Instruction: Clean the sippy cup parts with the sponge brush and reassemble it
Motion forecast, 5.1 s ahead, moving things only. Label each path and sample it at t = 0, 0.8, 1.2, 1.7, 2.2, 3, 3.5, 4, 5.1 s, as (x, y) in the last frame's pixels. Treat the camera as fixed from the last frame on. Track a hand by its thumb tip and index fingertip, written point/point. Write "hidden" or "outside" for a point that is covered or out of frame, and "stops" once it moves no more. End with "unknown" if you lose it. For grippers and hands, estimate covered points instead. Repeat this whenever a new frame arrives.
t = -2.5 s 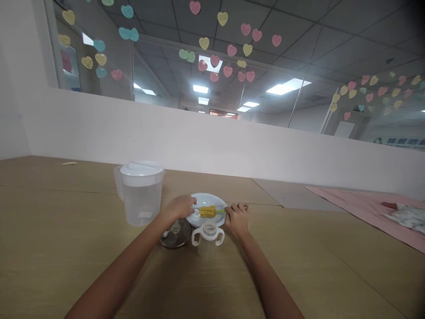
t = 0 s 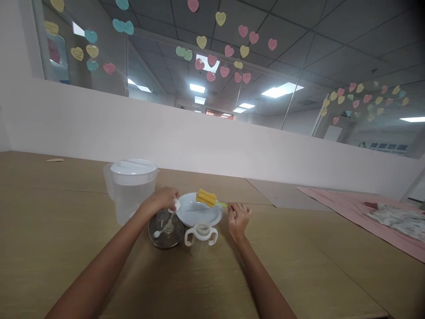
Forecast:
yellow sponge brush with green handle: (216, 201) (211, 206) (210, 207) (210, 207) (210, 207) (227, 192) (235, 188) (214, 197) (227, 210)
clear sippy cup with white handles: (201, 240) (201, 240) (201, 240) (201, 240) (201, 240) (205, 242) (202, 196) (184, 192) (192, 191)
white screw collar ring: (176, 205) (171, 224) (172, 225) (167, 225) (170, 228) (172, 232) stops
left hand: (174, 210)/(178, 201) (172, 224)/(172, 222) (173, 223)/(169, 225) (169, 223)/(166, 221) (171, 225)/(171, 225) (204, 250)/(210, 236) (207, 199)/(206, 183) (189, 196)/(197, 183) (200, 192)/(193, 172)
right hand: (231, 206)/(226, 207) (227, 209)/(224, 210) (227, 209)/(223, 210) (226, 209)/(223, 211) (226, 209)/(223, 210) (239, 205)/(235, 202) (242, 204)/(239, 196) (231, 208)/(225, 200) (236, 220)/(234, 219)

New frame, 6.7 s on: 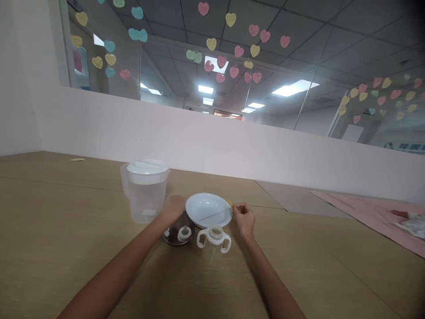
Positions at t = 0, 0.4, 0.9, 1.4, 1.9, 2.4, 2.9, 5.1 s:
silicone nipple with weighted straw: (184, 204) (191, 189) (205, 194) (208, 197) (207, 197) (207, 197) (208, 197) (212, 190)
thin wire straw brush: (216, 214) (203, 200) (222, 190) (225, 187) (221, 189) (217, 191) (217, 191) hidden
right hand: (234, 207)/(235, 209) (213, 192)/(211, 189) (235, 176)/(228, 185) (236, 179)/(226, 187) (231, 181)/(223, 190) (230, 184)/(222, 191) (233, 183)/(226, 191) unknown

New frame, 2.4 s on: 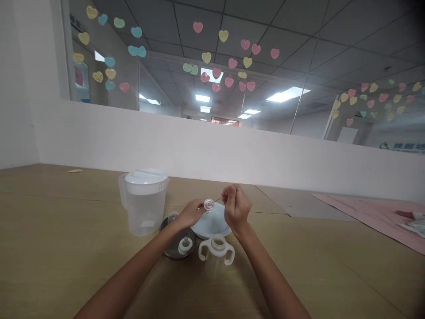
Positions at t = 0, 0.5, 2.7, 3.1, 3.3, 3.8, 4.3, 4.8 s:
white screw collar ring: (185, 245) (185, 245) (185, 245) (185, 245) (185, 245) (185, 245) (186, 244) (186, 228)
silicone nipple with weighted straw: (209, 205) (209, 204) (212, 196) (210, 194) (213, 198) (217, 205) (215, 221) (220, 194)
thin wire straw brush: (218, 199) (218, 200) hidden (220, 206) (218, 219) stops
left hand: (210, 206)/(210, 213) (211, 205)/(211, 211) (211, 198)/(211, 204) (210, 198)/(210, 207) (212, 201)/(210, 211) (204, 215)/(196, 221) (186, 244)/(186, 238) (186, 225)/(189, 222)

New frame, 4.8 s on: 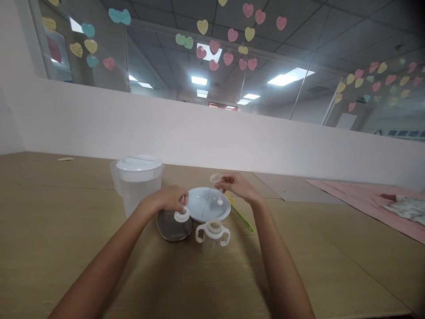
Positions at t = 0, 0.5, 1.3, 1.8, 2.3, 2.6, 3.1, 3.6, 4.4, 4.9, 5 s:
white screw collar ring: (182, 214) (191, 196) (207, 188) (206, 185) (211, 190) (221, 182) (230, 194) (227, 212) (213, 221) stops
silicone nipple with weighted straw: (216, 181) (215, 199) (217, 224) (217, 224) (217, 224) (217, 224) (217, 220) (216, 221) (214, 216) stops
left hand: (182, 211)/(185, 208) (192, 190)/(183, 197) (203, 187)/(207, 186) (204, 176)/(205, 177) (209, 190)/(214, 192) (217, 194)/(222, 187) (224, 222)/(222, 221) (219, 225)/(220, 219) (209, 242)/(215, 225) (207, 240)/(212, 226) (207, 240)/(211, 226)
right hand: (217, 187)/(215, 187) (213, 207)/(207, 205) (202, 201)/(201, 177) (196, 188)/(197, 164) (205, 189)/(202, 184) (214, 181)/(215, 181) (222, 185)/(231, 186) (223, 210)/(224, 208) (219, 218)/(216, 217) (218, 217)/(208, 217) (218, 216)/(208, 217)

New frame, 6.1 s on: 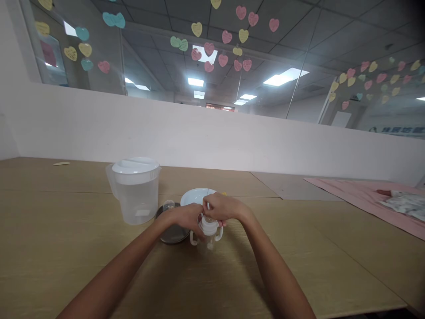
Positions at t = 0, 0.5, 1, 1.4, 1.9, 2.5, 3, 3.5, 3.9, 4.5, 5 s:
clear dome cap: (169, 206) (169, 206) (169, 205) (170, 204) (199, 192) (205, 207) (205, 206) (206, 212) (208, 211) (219, 195) (214, 202)
left hand: (204, 241)/(208, 230) (203, 239)/(203, 227) (196, 235)/(205, 211) (172, 208)/(174, 204) (198, 192)/(201, 176) (209, 221)/(217, 196) (209, 222)/(216, 197) (195, 236)/(205, 213) (198, 241)/(196, 227) (199, 243)/(201, 230) (198, 243)/(200, 228)
right hand: (210, 215)/(206, 216) (205, 218)/(206, 212) (208, 221)/(204, 212) (215, 204)/(215, 210) (210, 203)/(207, 193) (210, 233)/(212, 220) (211, 234)/(211, 222) (211, 226)/(207, 208) (202, 225)/(204, 217) (217, 204)/(215, 190) (211, 211)/(210, 208)

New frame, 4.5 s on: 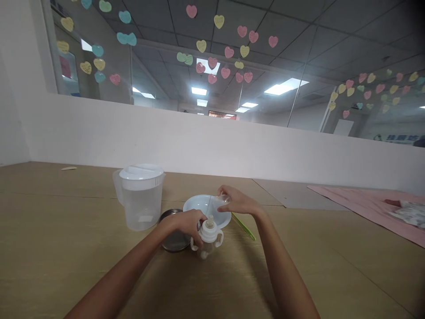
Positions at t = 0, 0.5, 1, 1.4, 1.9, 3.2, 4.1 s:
white screw collar ring: (209, 229) (209, 229) (210, 234) (210, 232) (212, 226) (233, 180) (210, 190)
silicone nipple with weighted straw: (211, 221) (211, 221) (212, 220) (213, 220) (214, 219) (236, 179) (211, 192)
clear dome cap: (222, 202) (217, 209) hidden hidden hidden (217, 211) (217, 211)
left hand: (202, 251)/(204, 237) (201, 250)/(203, 236) (200, 249)/(204, 236) (202, 248)/(203, 235) (203, 249)/(208, 236) (212, 208)/(213, 209) (219, 198)/(219, 184)
right hand: (220, 211)/(218, 197) (214, 218)/(213, 215) (204, 237)/(207, 228) (206, 227)/(209, 222) (219, 217)/(212, 219) (240, 172)/(239, 173) (212, 187)/(213, 182)

